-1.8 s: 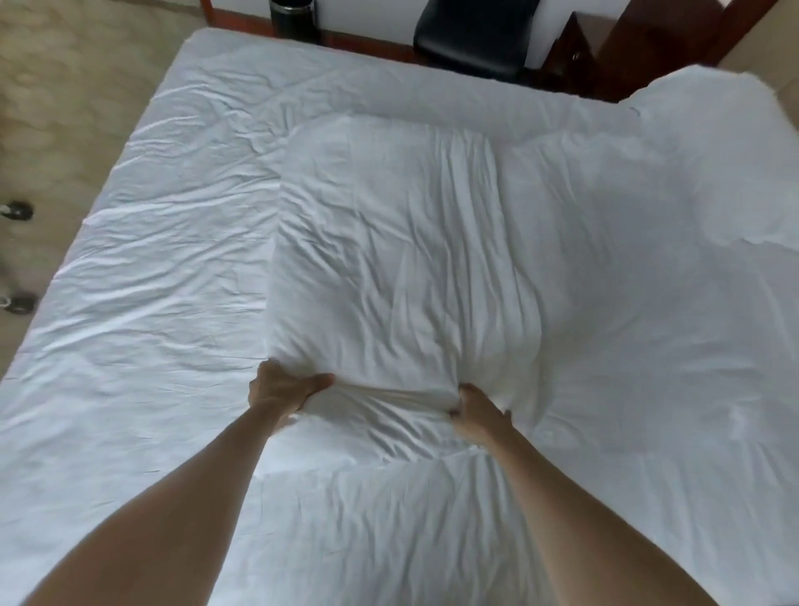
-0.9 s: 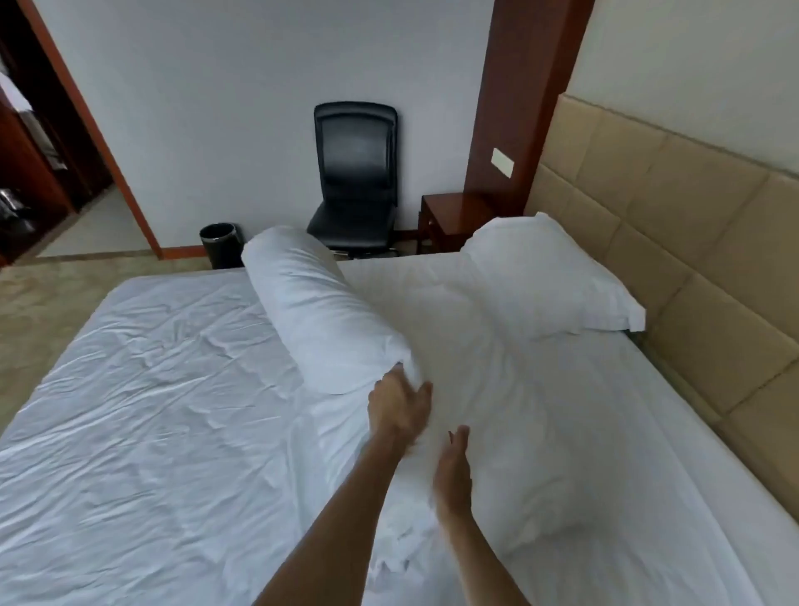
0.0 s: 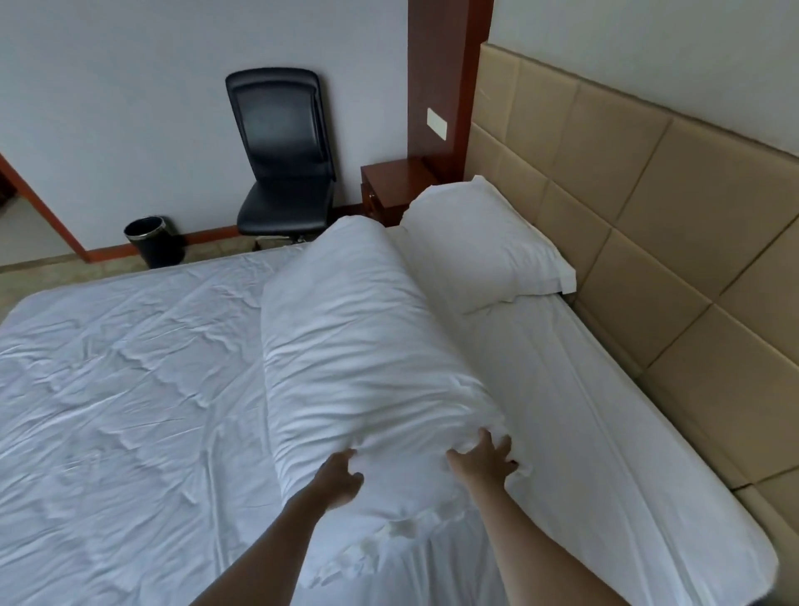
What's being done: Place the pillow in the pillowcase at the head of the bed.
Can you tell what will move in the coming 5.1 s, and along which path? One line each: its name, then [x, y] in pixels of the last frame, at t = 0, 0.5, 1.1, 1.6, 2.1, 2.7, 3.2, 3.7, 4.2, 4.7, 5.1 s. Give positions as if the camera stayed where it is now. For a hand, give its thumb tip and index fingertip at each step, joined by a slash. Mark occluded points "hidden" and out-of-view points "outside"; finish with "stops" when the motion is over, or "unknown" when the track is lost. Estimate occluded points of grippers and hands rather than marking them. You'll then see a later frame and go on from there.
white folded duvet: [375, 381] [354, 383] [369, 376] [378, 370] [388, 372] [417, 455] [415, 486] [415, 457] [410, 437] [418, 451] [414, 455]
left hand: [357, 473]/[351, 447] [350, 494]/[340, 464] [370, 553]/[324, 473] [341, 529]/[331, 489] [331, 535]/[339, 522] outside outside outside/[398, 562] outside/[402, 557] outside/[388, 543] [371, 503]/[369, 444]
right hand: [450, 448]/[482, 431] [449, 468]/[474, 449] [463, 468]/[513, 439] [463, 460]/[494, 447] [481, 453]/[493, 451] [550, 579]/[561, 554] [512, 597]/[522, 502] outside/[495, 500] outside/[492, 501] [486, 532]/[480, 472] [454, 476]/[434, 396]

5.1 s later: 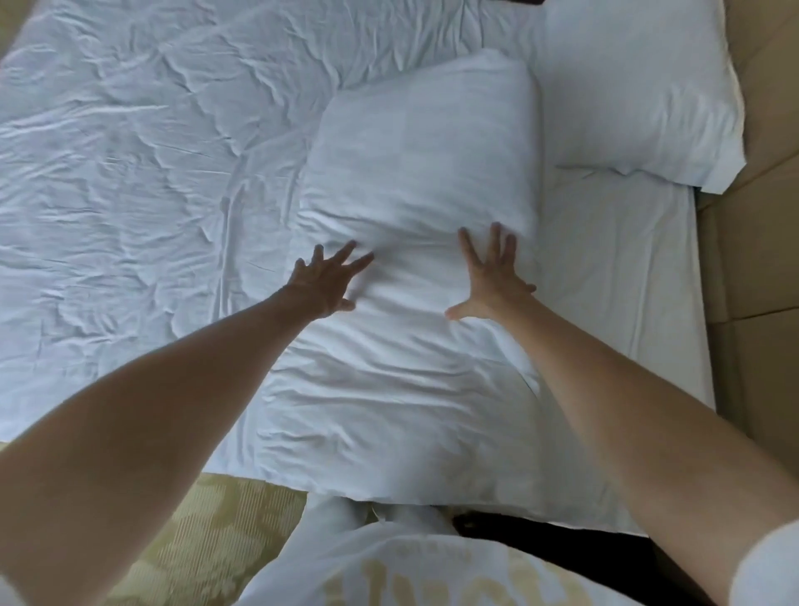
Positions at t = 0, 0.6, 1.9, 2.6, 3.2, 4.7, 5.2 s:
white folded duvet: [412, 281] [422, 295] [422, 269] [424, 260] [423, 277] [412, 285] [417, 290]
left hand: [351, 304]/[371, 249] [392, 307]/[404, 255] [408, 206]/[408, 162] [416, 218]/[421, 161] [420, 231]/[405, 188] [368, 444]/[370, 348] [365, 407]/[372, 335]
right hand: [444, 318]/[464, 230] [453, 318]/[468, 239] [452, 215]/[476, 151] [447, 219]/[468, 150] [442, 228]/[486, 186] [487, 439]/[497, 369] [481, 412]/[501, 364]

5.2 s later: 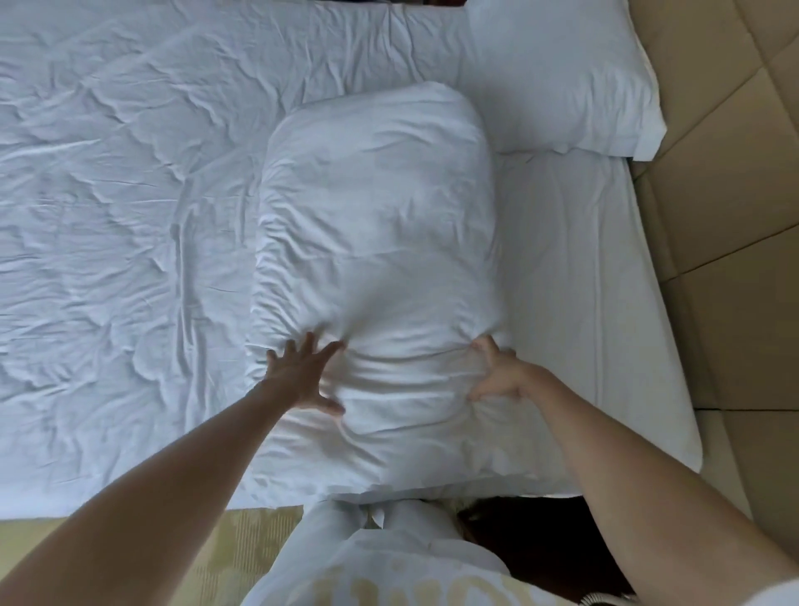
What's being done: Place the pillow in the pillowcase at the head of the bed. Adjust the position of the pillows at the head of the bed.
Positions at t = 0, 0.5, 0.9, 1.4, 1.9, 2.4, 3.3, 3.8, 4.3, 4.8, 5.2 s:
white folded duvet: [381, 287] [389, 298] [384, 305] [393, 328] [404, 352] [485, 339] [596, 315] stops
left hand: [345, 413]/[343, 340] [312, 284]/[263, 283] [317, 278]/[261, 280] [287, 283]/[266, 315] [256, 319]/[246, 353] [384, 286]/[367, 328] [608, 275]/[610, 280] [663, 214]/[661, 226] [692, 147]/[685, 164] [587, 122]/[587, 133] [538, 119]/[536, 130]
right hand: [462, 397]/[475, 347] [472, 260]/[505, 281] [472, 245]/[492, 283] [504, 268]/[498, 310] [549, 335]/[538, 374] [728, 343]/[680, 377] outside outside outside [760, 137]/[779, 137] [630, 144]/[656, 101]

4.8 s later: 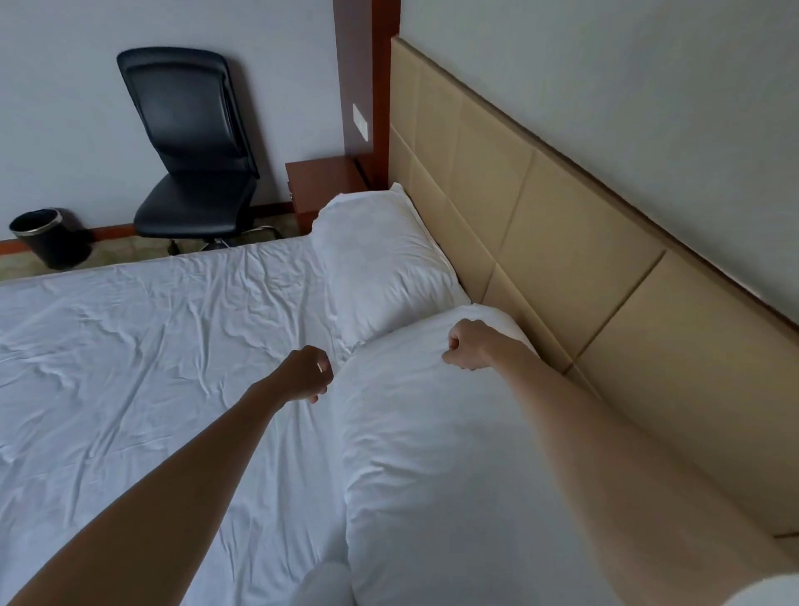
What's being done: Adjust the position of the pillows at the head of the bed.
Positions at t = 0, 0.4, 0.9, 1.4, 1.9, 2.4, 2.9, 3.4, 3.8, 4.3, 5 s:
white pillow in pillowcase: [381, 265] [381, 265] [381, 265] [376, 263] [354, 287] [344, 288] [403, 303] [489, 320] [623, 478] [525, 537] [526, 539]
left hand: [323, 373]/[327, 380] [328, 347]/[329, 354] [358, 321]/[333, 328] [349, 302]/[351, 317] [330, 327]/[354, 329] [290, 295]/[306, 312] [320, 290]/[337, 294] [374, 245]/[389, 247] [483, 338]/[487, 348] [431, 443]/[422, 444] [488, 482]/[478, 409]
right hand: [448, 357]/[455, 358] [398, 353]/[415, 312] [399, 369]/[420, 328] [403, 376]/[424, 335] [361, 308]/[363, 337] [356, 284]/[365, 290] [409, 283]/[422, 273] [533, 350]/[567, 369] outside outside outside/[596, 497]

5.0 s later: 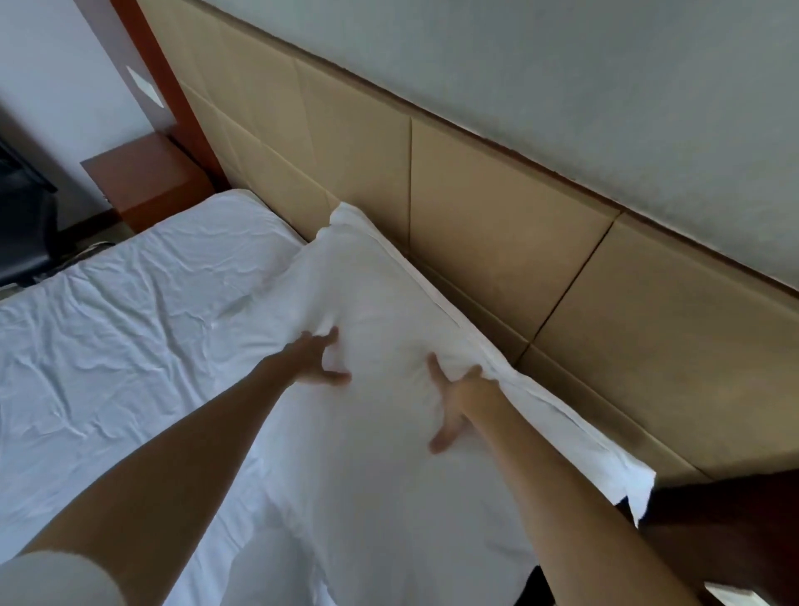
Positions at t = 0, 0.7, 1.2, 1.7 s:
white pillow in pillowcase: [393, 406] [401, 378] [395, 389] [375, 434]
left hand: [350, 378]/[331, 325] [380, 384]/[358, 336] [378, 410]/[360, 347] [335, 500]/[346, 443]
right hand: [430, 452]/[431, 349] [425, 430]/[440, 344] [420, 433]/[444, 348] [418, 524]/[465, 460]

